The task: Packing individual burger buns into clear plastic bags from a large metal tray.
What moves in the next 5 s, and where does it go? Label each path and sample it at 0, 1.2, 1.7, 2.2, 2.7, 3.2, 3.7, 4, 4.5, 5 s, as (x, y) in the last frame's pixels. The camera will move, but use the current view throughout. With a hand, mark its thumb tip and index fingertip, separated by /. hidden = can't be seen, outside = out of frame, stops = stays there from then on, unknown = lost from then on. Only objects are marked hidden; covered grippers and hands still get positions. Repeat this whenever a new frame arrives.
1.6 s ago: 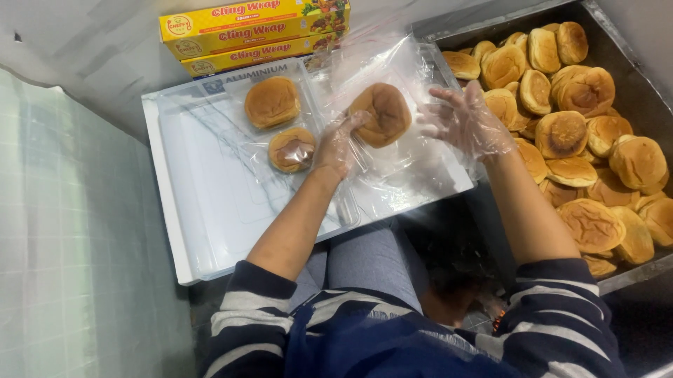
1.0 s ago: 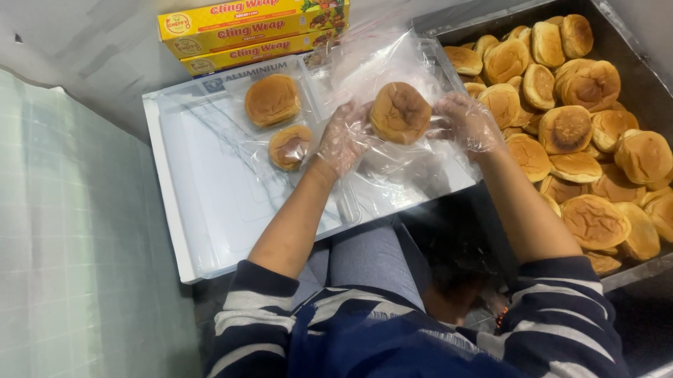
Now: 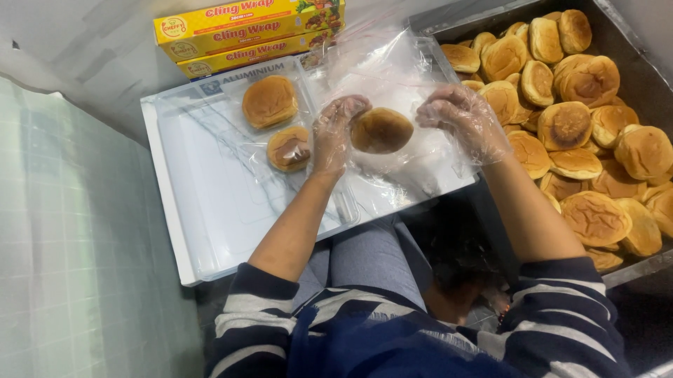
burger bun: (382, 131) (374, 127) (375, 128) (379, 123) (377, 124) (356, 125) (275, 148) (280, 148) (277, 147) (275, 148)
clear plastic bag: (385, 132) (379, 127) (381, 129) (387, 129) (384, 130) (358, 125) (274, 145) (278, 146) (274, 145) (273, 149)
left hand: (347, 97)/(359, 96) (336, 99)/(345, 96) (338, 98)/(346, 98) (341, 99)/(343, 103) (341, 100)/(340, 108) (311, 91)/(310, 99) (237, 133)/(243, 138) (242, 140)/(240, 142) (235, 127)/(212, 124) (312, 124)/(300, 109)
right hand: (429, 103)/(432, 99) (426, 111)/(423, 95) (420, 111)/(417, 94) (427, 102)/(426, 91) (431, 99)/(429, 105) (402, 85)/(400, 96) (307, 105)/(307, 105) (305, 106)/(308, 110) (300, 107)/(304, 100) (424, 78)/(427, 81)

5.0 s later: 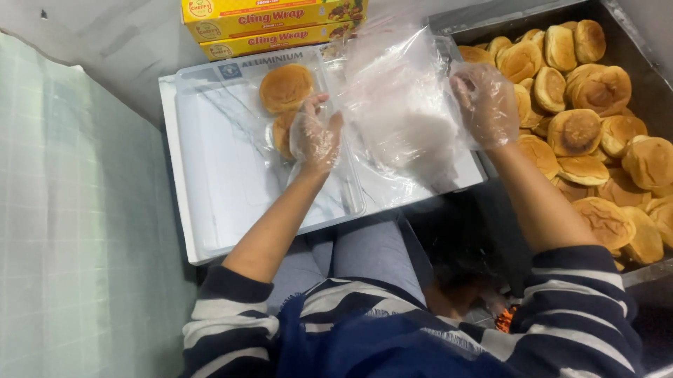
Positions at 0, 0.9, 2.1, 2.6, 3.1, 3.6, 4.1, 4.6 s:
clear plastic bag: (405, 121) (418, 134) (438, 118) (423, 134) (420, 140) (421, 135) (418, 140) (418, 143)
left hand: (338, 114)/(327, 98) (387, 132)/(379, 134) (400, 106)/(380, 78) (396, 111)/(407, 102) (390, 107)/(404, 102) (392, 100)/(407, 101) (400, 100)/(415, 103) (384, 96)/(405, 91)
right hand: (453, 76)/(456, 79) (449, 110)/(450, 115) (470, 106)/(474, 100) (454, 114)/(456, 103) (455, 116)/(457, 107) (498, 79)/(445, 91) (465, 114)/(431, 103) (463, 107)/(413, 125)

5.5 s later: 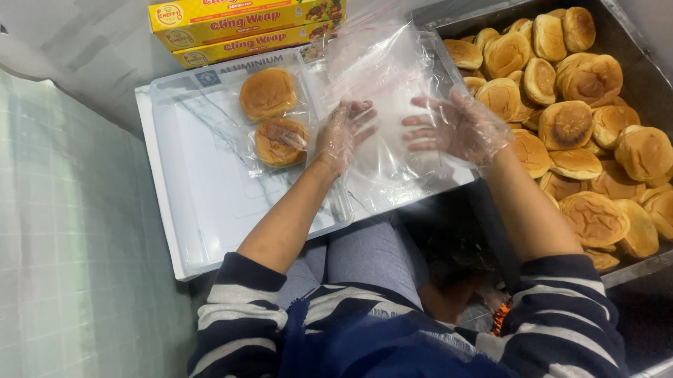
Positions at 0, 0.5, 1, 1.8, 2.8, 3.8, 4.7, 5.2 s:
burger bun: (498, 100) (498, 100) (496, 103) (439, 119) (386, 131) (388, 144) (365, 135) (354, 148)
clear plastic bag: (391, 142) (383, 143) (384, 145) (382, 146) (390, 144) (389, 147) (372, 137) (361, 144)
left hand: (343, 101)/(360, 107) (340, 100)/(354, 109) (340, 100)/(352, 109) (338, 102)/(354, 107) (370, 116)/(370, 114) (363, 106)/(365, 104) (332, 98)/(327, 96) (312, 120)/(303, 120)
right hand: (458, 86)/(413, 99) (510, 106)/(516, 98) (497, 108)/(513, 102) (461, 110)/(457, 88) (436, 98)/(417, 99) (425, 107)/(426, 108) (421, 110)/(436, 106) (409, 126)/(403, 113)

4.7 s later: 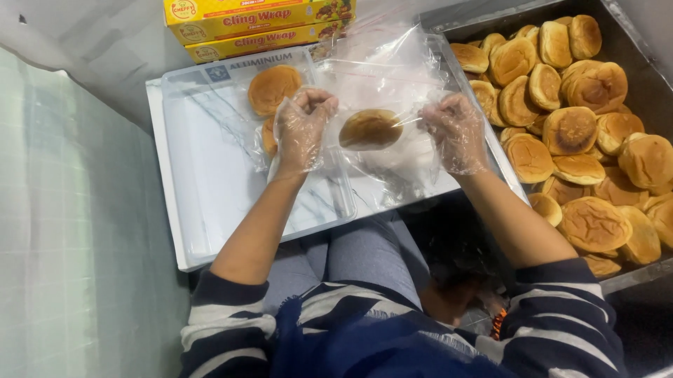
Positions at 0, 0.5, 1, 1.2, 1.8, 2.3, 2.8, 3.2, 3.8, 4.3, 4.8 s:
burger bun: (370, 130) (355, 147) (352, 145) (353, 143) (340, 151) (280, 183) (280, 200) (283, 196) (278, 194) (278, 195) (285, 185)
clear plastic bag: (376, 136) (359, 148) (357, 146) (358, 145) (343, 152) (282, 181) (282, 195) (284, 193) (278, 191) (277, 195) (288, 191)
left hand: (338, 97)/(334, 95) (318, 118)/(309, 117) (321, 126)/(328, 119) (319, 126)/(321, 127) (310, 120)/(308, 132) (255, 154)/(256, 158) (254, 185)/(260, 186) (254, 182)/(259, 184) (263, 183)/(249, 168) (269, 166)/(247, 149) (333, 125)/(315, 113)
right hand: (425, 112)/(440, 107) (413, 127)/(408, 113) (408, 120)/(401, 109) (411, 116)/(402, 113) (403, 121)/(400, 129) (341, 140)/(337, 144) (332, 164)/(333, 165) (332, 147)/(333, 141) (317, 154)/(317, 144) (316, 190)/(309, 175) (418, 120)/(412, 111)

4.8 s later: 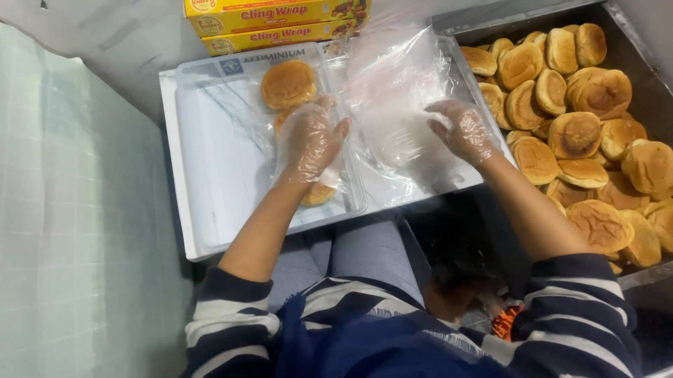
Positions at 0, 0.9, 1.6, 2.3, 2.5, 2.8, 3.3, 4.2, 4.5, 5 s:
clear plastic bag: hidden (399, 135) (396, 133) (406, 148) (405, 156) (416, 161) (421, 138) (407, 143) stops
left hand: (348, 121)/(331, 108) (351, 119)/(347, 115) (351, 120)/(349, 118) (398, 119)/(394, 108) (396, 136)/(394, 113) (399, 140)/(412, 122) (395, 123)/(399, 113) (358, 96)/(377, 88) (362, 100)/(384, 93) (366, 96)/(392, 90)
right hand: (430, 119)/(424, 111) (436, 161)/(436, 148) (439, 134)/(438, 134) (442, 141)/(438, 142) (400, 170)/(394, 165) (443, 111)/(449, 92) (466, 101)/(474, 97) (444, 119)/(427, 111) (468, 105)/(433, 97) (456, 106)/(415, 105)

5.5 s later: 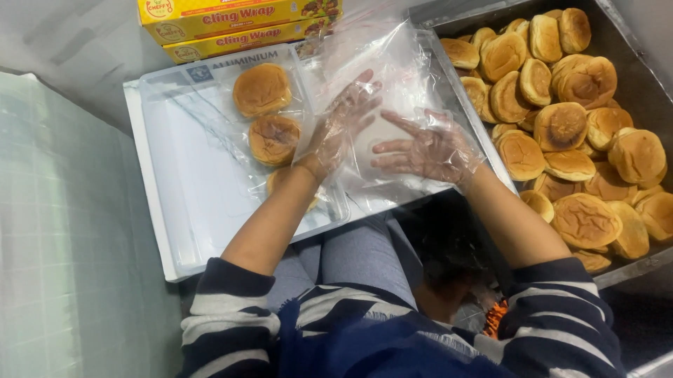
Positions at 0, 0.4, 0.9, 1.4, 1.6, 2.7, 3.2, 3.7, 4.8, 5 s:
burger bun: (460, 55) (460, 55) (460, 55) (460, 55) (460, 55) (457, 35) (454, 35) (492, 29) (370, 127) (357, 112)
clear plastic bag: (379, 147) (374, 143) (362, 142) (361, 141) (362, 140) (359, 139) (355, 143) (352, 145) (373, 144) (365, 125)
left hand: (346, 89)/(367, 79) (328, 93)/(347, 95) (321, 93)/(334, 94) (309, 89)/(325, 86) (313, 88)/(327, 86) (306, 90)/(318, 87) (301, 91)/(313, 88) (299, 90)/(315, 86) (353, 105)/(357, 106) (339, 101)/(336, 98)
right hand: (430, 113)/(382, 114) (436, 107)/(391, 106) (488, 56)/(494, 55) (476, 61)/(480, 60) (455, 47)/(476, 54) (468, 50)/(469, 26) (442, 34)/(479, 24) (500, 35)/(528, 26) (399, 110)/(394, 109) (406, 83)/(401, 93)

